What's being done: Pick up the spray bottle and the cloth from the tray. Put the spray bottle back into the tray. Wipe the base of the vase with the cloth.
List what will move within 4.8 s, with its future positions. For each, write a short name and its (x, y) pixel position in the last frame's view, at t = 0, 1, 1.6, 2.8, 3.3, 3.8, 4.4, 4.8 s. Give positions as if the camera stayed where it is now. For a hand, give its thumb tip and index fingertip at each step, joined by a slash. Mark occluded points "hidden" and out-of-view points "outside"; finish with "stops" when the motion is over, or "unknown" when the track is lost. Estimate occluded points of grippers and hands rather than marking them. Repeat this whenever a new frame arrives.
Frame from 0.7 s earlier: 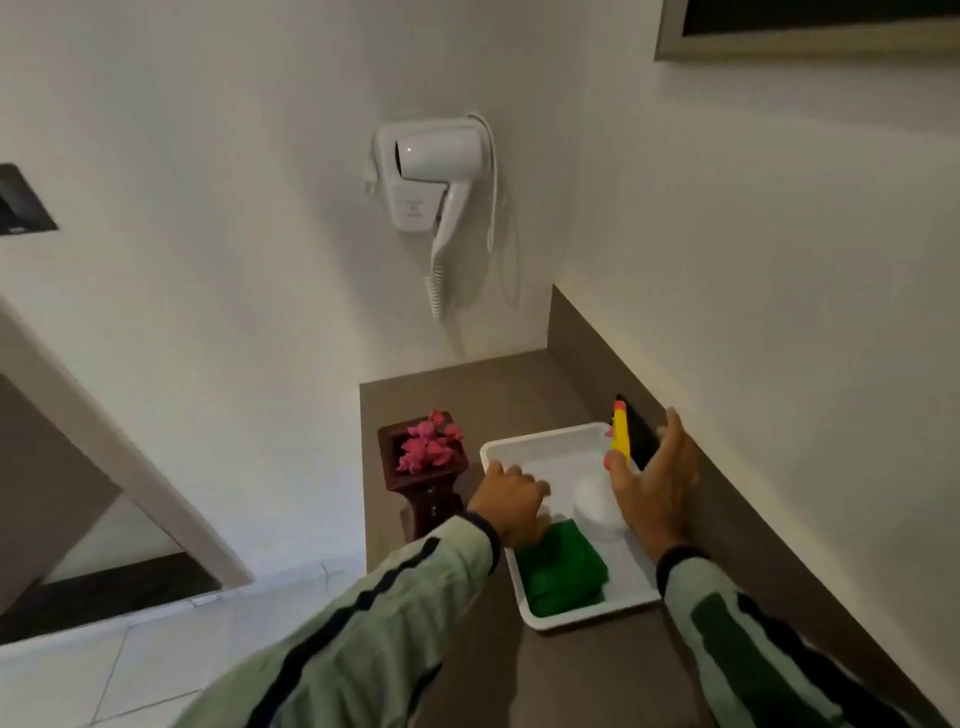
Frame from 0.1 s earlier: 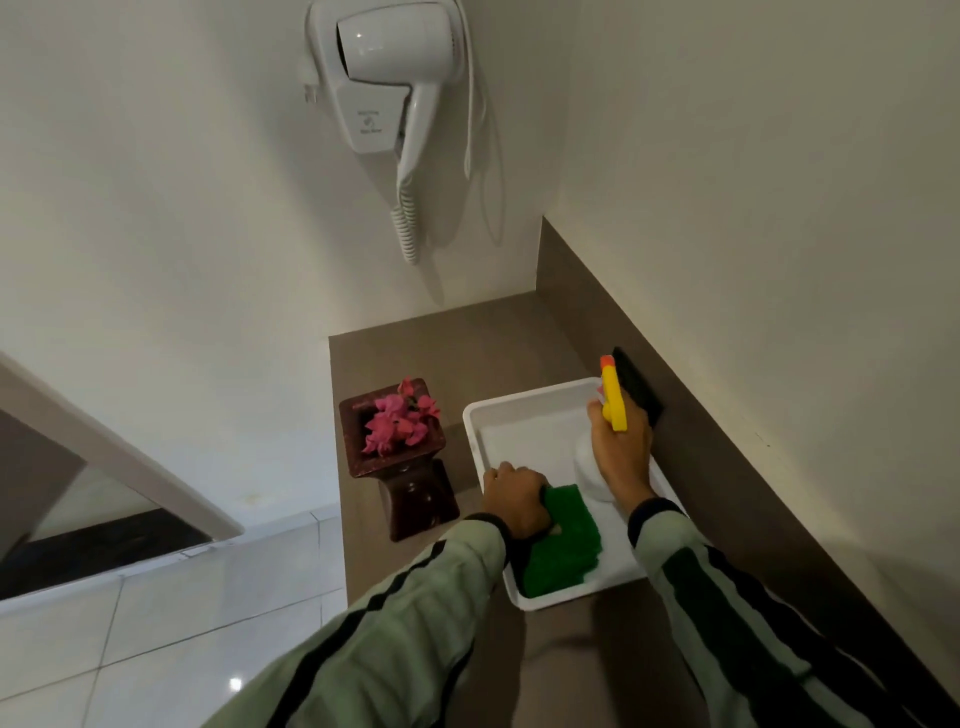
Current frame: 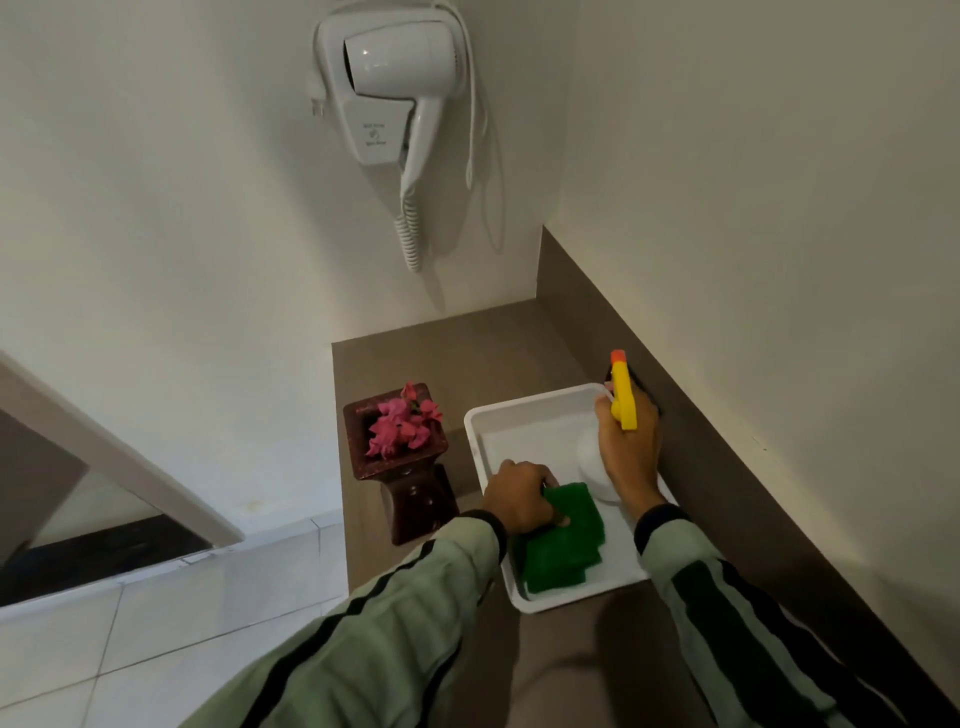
white spray bottle with yellow nozzle: (610, 443) (542, 699) (591, 487) (604, 477) stops
green cloth: (559, 537) (330, 635) (376, 610) (461, 515) (421, 529) (387, 554) (385, 513) (440, 501)
left hand: (567, 521)/(551, 495) (328, 601)/(305, 577) (370, 567)/(365, 560) (365, 470)/(336, 403) (391, 462)/(366, 385) (381, 458)/(361, 384) stops
right hand: (604, 395)/(610, 367) (476, 585)/(492, 605) (579, 431)/(586, 434) (447, 533)/(487, 501) (385, 533)/(428, 500) (393, 554)/(425, 522) (357, 526)/(406, 490) (428, 501)/(468, 480)

